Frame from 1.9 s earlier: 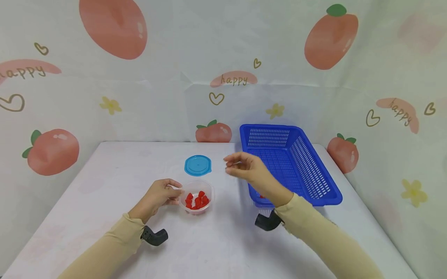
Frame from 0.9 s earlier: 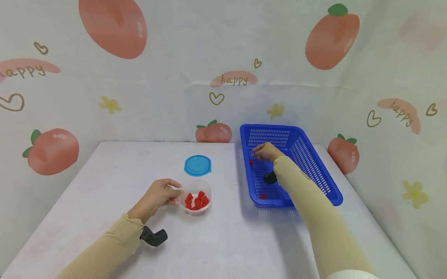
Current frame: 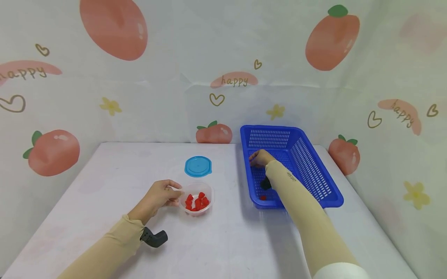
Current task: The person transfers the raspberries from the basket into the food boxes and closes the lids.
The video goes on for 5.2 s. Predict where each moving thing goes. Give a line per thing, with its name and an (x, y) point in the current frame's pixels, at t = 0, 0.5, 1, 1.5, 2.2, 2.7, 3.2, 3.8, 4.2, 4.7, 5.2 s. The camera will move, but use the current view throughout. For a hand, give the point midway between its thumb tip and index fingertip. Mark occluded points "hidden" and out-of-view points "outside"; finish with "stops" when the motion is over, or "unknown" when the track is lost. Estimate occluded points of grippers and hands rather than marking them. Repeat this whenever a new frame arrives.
red raspberry: (252, 162) (252, 161) (256, 146) (249, 144) (221, 168) (207, 190) (207, 191) hidden hidden hidden hidden
right hand: (248, 164) (250, 161) (255, 144) (247, 144) (217, 170) (204, 191) (203, 193) (203, 194) (204, 193) (204, 192) (204, 190)

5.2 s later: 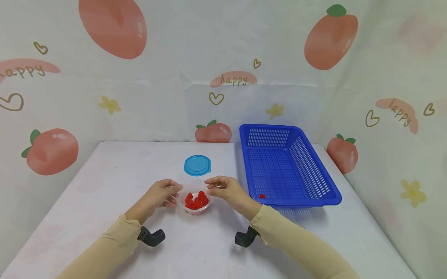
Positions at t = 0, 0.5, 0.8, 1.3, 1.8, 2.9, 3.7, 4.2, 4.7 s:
round blue plastic lid: (197, 165) (197, 165) (197, 165) (197, 165) (197, 165) (197, 165) (196, 163) (195, 160) (192, 155)
left hand: (178, 190) (173, 178) (173, 160) (175, 153) (178, 157) (181, 157) (177, 157) (180, 159) (177, 154)
right hand: (204, 189) (206, 169) (206, 145) (208, 149) (207, 158) (206, 159) (207, 160) (206, 159) (203, 156)

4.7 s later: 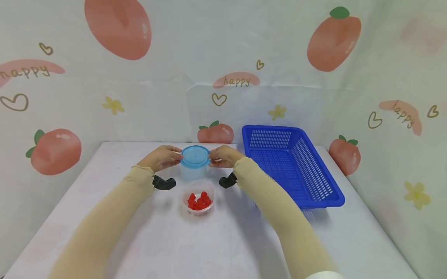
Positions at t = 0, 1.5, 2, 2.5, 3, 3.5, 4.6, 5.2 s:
round blue plastic lid: (195, 156) (195, 159) (196, 161) (195, 163) (195, 162) (196, 168) (198, 187) (198, 191)
left hand: (180, 155) (177, 162) (178, 165) (178, 164) (177, 158) (177, 163) (182, 180) (182, 184)
right hand: (205, 156) (209, 158) (209, 158) (208, 162) (209, 162) (210, 164) (211, 185) (211, 190)

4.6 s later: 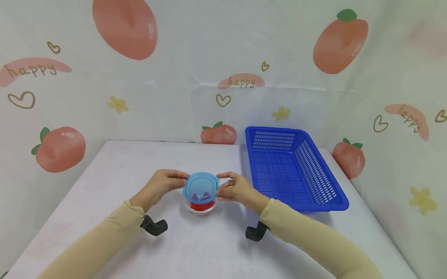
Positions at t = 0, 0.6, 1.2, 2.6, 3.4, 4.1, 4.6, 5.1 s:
left hand: (185, 180) (186, 184) (185, 186) (185, 190) stops
right hand: (215, 185) (214, 191) (213, 193) (213, 194) (213, 194) (213, 194) (214, 190) (214, 189)

